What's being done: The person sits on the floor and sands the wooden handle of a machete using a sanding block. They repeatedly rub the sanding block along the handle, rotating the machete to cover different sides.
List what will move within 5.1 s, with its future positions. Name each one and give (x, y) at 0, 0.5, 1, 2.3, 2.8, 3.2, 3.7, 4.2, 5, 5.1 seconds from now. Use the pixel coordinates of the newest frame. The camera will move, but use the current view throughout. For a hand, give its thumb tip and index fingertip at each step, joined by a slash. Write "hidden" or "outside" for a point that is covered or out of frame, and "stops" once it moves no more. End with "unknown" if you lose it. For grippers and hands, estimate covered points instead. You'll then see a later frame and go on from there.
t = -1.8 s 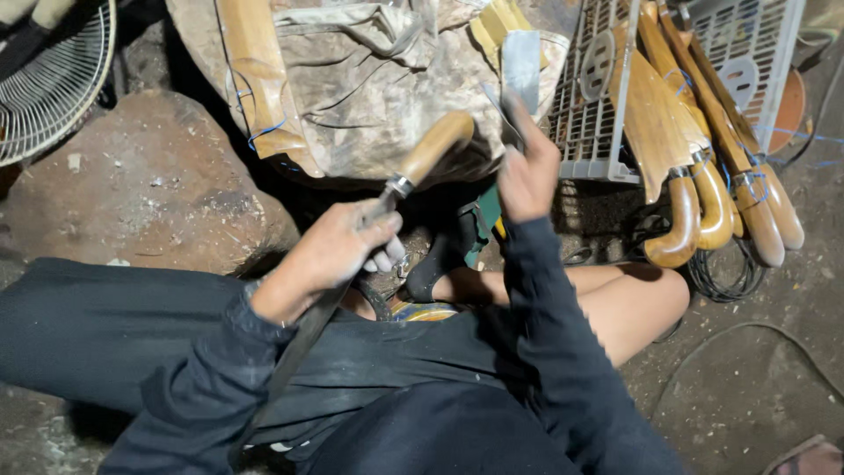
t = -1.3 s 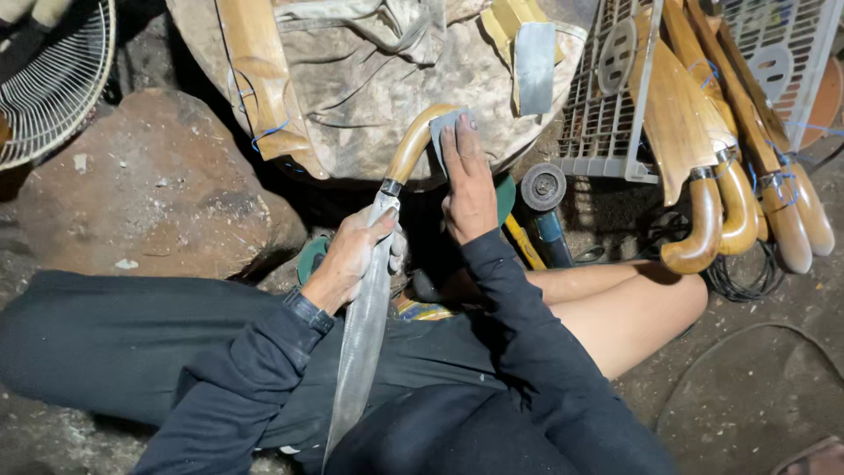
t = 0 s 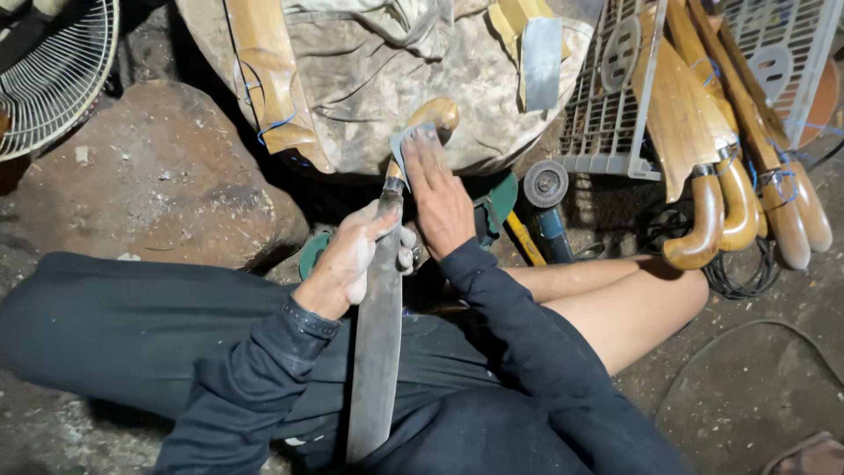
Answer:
machete with curved wooden handle: (382, 280) (352, 254) (316, 135) (243, 63) (263, 90) (310, 180) (281, 80) (253, 48) (268, 132) (295, 199)
blue-grey sanding block: (410, 146) (430, 87) (436, 110) (413, 111) (415, 131) (413, 126) (429, 123) (422, 122) (464, 79) (457, 116)
left hand: (398, 205)/(398, 210) (354, 253)/(349, 226) (205, 183)/(248, 178) (291, 70)/(327, 38) (352, 81)/(359, 81) (400, 139)/(388, 129) (351, 72)/(348, 65) (299, 13)/(326, 48) (368, 124)/(385, 114) (375, 174)/(393, 156)
right hand: (426, 170)/(410, 125) (446, 107)/(433, 72) (447, 117)/(428, 83) (435, 162)/(418, 90) (440, 168)/(417, 101) (440, 164)/(415, 102) (441, 176)/(422, 115) (442, 170)/(437, 106) (480, 137)/(465, 70) (478, 151)/(472, 82)

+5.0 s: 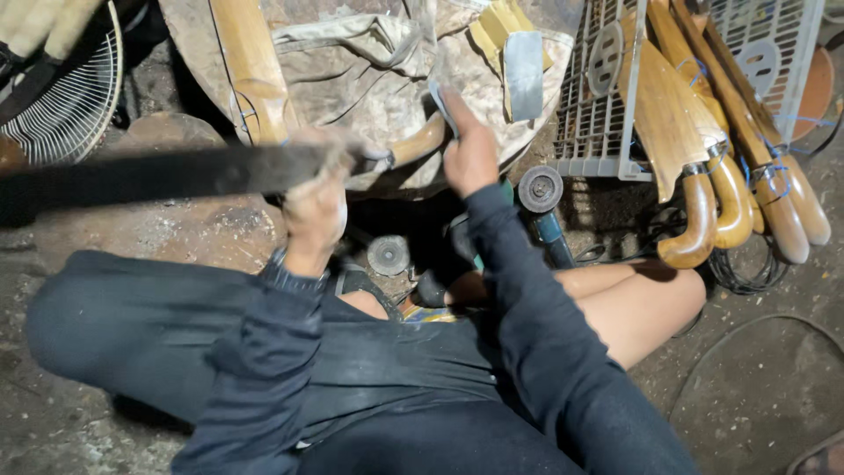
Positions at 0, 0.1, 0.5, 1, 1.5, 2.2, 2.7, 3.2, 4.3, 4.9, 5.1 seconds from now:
machete with curved wooden handle: (264, 169) (290, 226) (364, 302) (380, 313) (403, 300) (399, 303) (395, 295) (381, 295) (396, 305) (391, 293) (386, 292)
blue-grey sanding block: (444, 108) (439, 141) (441, 149) (445, 172) (452, 137) (436, 135) (428, 167) (404, 121) (420, 210) (428, 159) (444, 145)
left hand: (352, 155)/(367, 145) (361, 199)/(377, 181) (393, 257)/(403, 239) (403, 267)/(413, 247) (401, 267)/(403, 226) (419, 232)/(406, 209) (428, 228)/(431, 239) (432, 231)/(429, 232) (425, 226)/(422, 214) (433, 234)/(434, 231) (437, 232)/(428, 246)
right hand: (464, 159)/(445, 100) (462, 171)/(449, 110) (465, 180)/(447, 120) (460, 231)/(445, 180) (465, 175)/(453, 119) (460, 184)/(437, 127) (445, 214)/(428, 170) (430, 168)/(408, 119) (437, 225)/(415, 189) (459, 200)/(425, 165) (477, 179)/(435, 139)

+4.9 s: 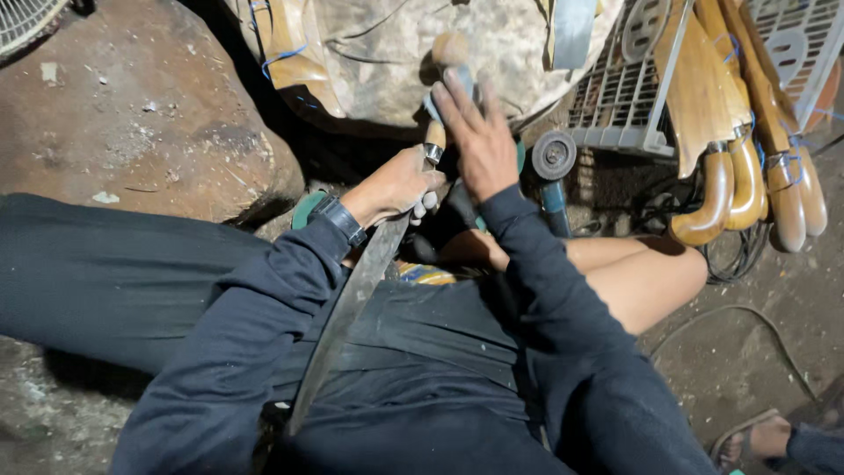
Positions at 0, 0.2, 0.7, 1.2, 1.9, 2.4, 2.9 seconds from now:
blue-grey sanding block: (447, 95) (467, 81) (438, 99) (444, 99) (461, 94) (442, 83) (473, 31)
left hand: (438, 182)/(439, 179) (445, 179)/(434, 193) (447, 183)/(437, 183) (450, 185)/(438, 186) (455, 179)/(443, 182) (453, 186)/(440, 187) (433, 168)/(420, 161)
right hand: (472, 146)/(443, 102) (495, 126)/(460, 72) (460, 142)/(437, 96) (474, 154)/(446, 86) (452, 128)/(467, 91) (446, 108)/(445, 76) (479, 20)/(478, 18)

